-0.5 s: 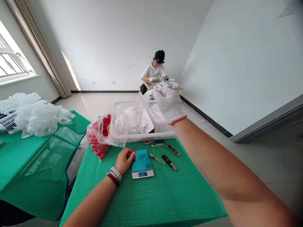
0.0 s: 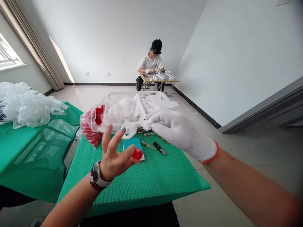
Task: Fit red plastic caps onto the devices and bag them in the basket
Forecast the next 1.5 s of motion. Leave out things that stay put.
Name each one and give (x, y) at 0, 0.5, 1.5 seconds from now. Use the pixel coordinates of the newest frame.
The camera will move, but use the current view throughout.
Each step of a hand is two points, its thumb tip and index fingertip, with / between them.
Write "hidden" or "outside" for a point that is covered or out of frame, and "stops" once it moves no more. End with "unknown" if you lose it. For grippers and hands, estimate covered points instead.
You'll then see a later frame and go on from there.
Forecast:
small translucent white plastic bag: (136, 125) (148, 153) (138, 142)
left hand: (140, 159)/(134, 148) (138, 157)/(134, 153) (144, 148)/(138, 138)
right hand: (153, 125)/(149, 129) (172, 147)/(170, 153) (149, 139)/(144, 142)

